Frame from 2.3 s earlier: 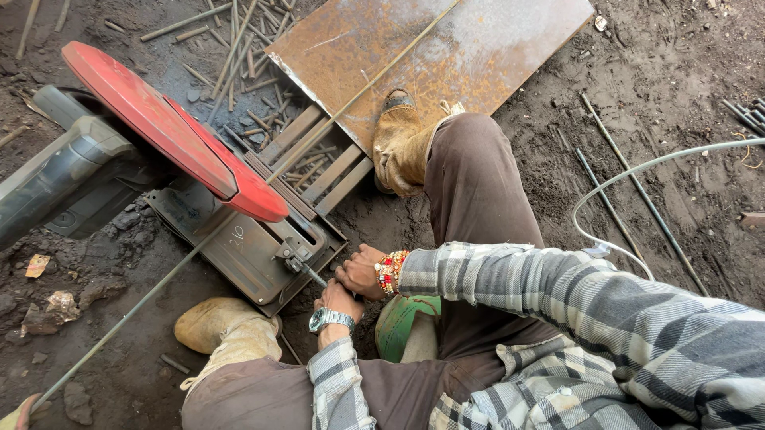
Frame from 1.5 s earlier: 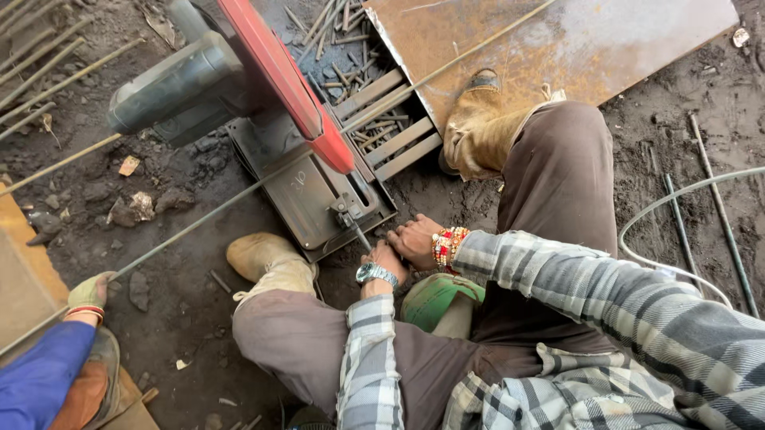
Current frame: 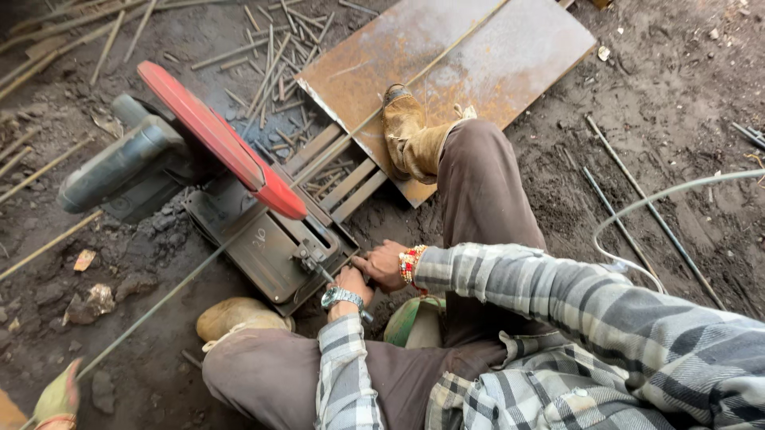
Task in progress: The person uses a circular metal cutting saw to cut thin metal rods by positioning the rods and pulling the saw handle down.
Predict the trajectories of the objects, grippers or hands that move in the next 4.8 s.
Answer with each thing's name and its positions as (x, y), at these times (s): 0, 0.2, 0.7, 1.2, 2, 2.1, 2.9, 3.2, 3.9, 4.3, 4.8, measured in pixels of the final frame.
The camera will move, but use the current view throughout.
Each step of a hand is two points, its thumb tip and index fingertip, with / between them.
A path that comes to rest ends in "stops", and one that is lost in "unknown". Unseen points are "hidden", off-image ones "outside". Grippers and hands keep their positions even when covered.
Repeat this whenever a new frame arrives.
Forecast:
chop saw head with red blade guard and grey handle: (191, 143) (191, 143) (191, 143) (173, 142) (203, 182) (205, 184) (215, 184) (215, 181) (218, 187) stops
left hand: (369, 286)/(347, 266) (375, 291)/(357, 267) (328, 283)/(314, 278) (160, 175)/(95, 151) (235, 243)/(224, 241) (261, 251)/(245, 248) (282, 265)/(259, 261) (285, 265)/(262, 260) (291, 268)/(268, 260) stops
right hand: (379, 283)/(353, 257) (372, 277)/(361, 258) (355, 297)/(327, 278) (355, 320)/(333, 295) (309, 255)/(268, 220) (286, 244)/(225, 214) (267, 251)/(238, 240) (265, 249)/(241, 238) (266, 252)/(246, 242) stops

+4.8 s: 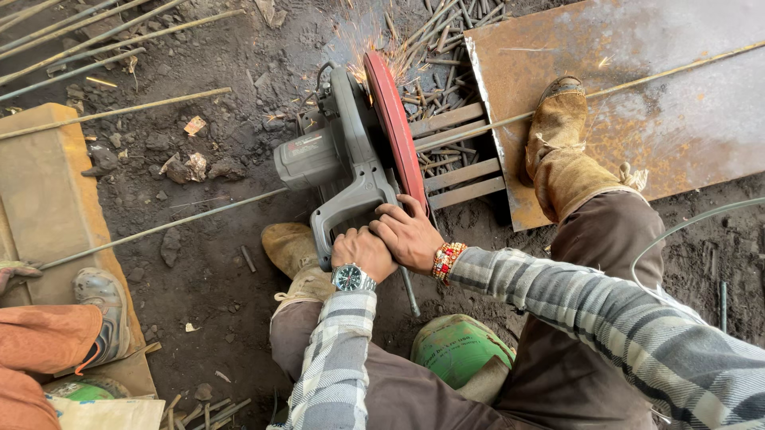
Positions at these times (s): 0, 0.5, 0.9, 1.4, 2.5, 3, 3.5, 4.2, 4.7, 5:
right hand: (384, 241)/(372, 223) (386, 240)/(374, 224) (386, 240)/(375, 224) (387, 241)/(375, 225) (387, 242)/(376, 225) (387, 243)/(376, 226) (387, 244)/(376, 228) (387, 246)/(376, 230) (393, 256)/(380, 239) (401, 249)/(383, 229)

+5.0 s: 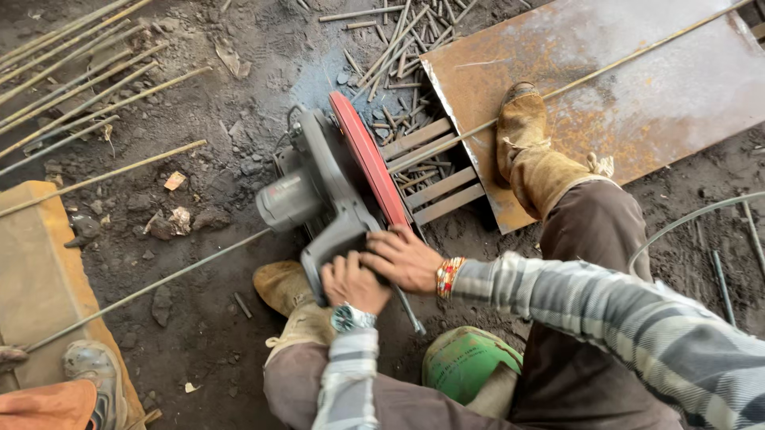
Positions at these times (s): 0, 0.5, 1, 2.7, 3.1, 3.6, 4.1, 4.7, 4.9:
chop saw head with red blade guard and grey handle: (341, 179) (320, 140) (337, 78) hidden (352, 88) (298, 91) (296, 90) (320, 95) (329, 96)
saw vise screw handle: (408, 307) (408, 307) (408, 307) hidden (395, 248) (375, 263) (377, 262) (374, 259) (373, 258)
thin brownish metal rod: (586, 79) (586, 79) (580, 66) (710, 291) stops
left hand: (383, 268)/(367, 262) (329, 172)/(295, 139) (319, 132)/(290, 90) unknown
right hand: (386, 267)/(365, 251) (513, 99)/(522, 94) (451, 154)/(459, 145) (569, 170)/(569, 166) (414, 281)/(398, 258) (383, 281)/(370, 259) (381, 289)/(371, 267) (410, 207)/(409, 187) (416, 208)/(415, 188)

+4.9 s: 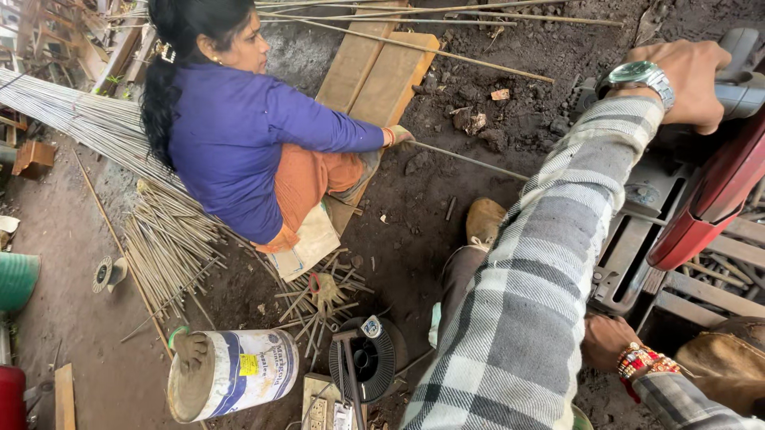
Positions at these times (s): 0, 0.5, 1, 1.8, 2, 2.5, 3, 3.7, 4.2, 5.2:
chop saw head with red blade guard and grey handle: (723, 155) (723, 117) (710, 116) (735, 112) (726, 121) (696, 103) (673, 107) stops
saw vise screw handle: (573, 314) (577, 310) (577, 310) (599, 312) (591, 308) (590, 319) (583, 320) (570, 318) (558, 316) (583, 322)
left hand: (698, 122)/(724, 53) (677, 130)/(675, 75) (658, 127)/(652, 72) (666, 123)/(655, 70) (677, 123)/(667, 67) (629, 115)/(622, 75) (599, 112)/(588, 67) (597, 114)/(591, 71) (598, 113)/(589, 77) (592, 112)/(588, 95)
right hand: (656, 331)/(675, 313) (540, 346)/(545, 325) (529, 328)/(535, 326) (539, 332)/(547, 334) (543, 339)/(543, 325) (523, 319)/(537, 334) (516, 311)/(531, 334) (505, 311)/(519, 334) (497, 311)/(513, 333) (517, 319)/(532, 340)

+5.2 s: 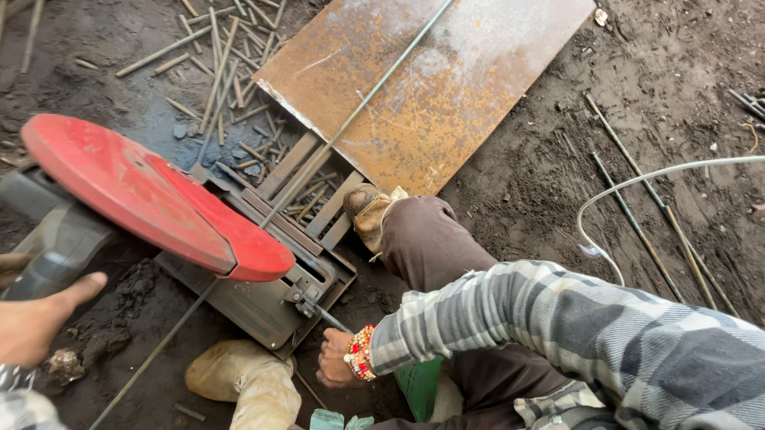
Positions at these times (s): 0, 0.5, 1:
chop saw head with red blade guard and grey handle: (129, 205) (147, 201) (128, 188)
saw vise screw handle: (337, 324) (326, 326) (325, 307)
left hand: (90, 285)/(67, 279) (128, 251)/(55, 224) (99, 250)/(50, 245)
right hand: (326, 375)/(349, 365) (367, 357)/(348, 347) (340, 352)/(337, 342)

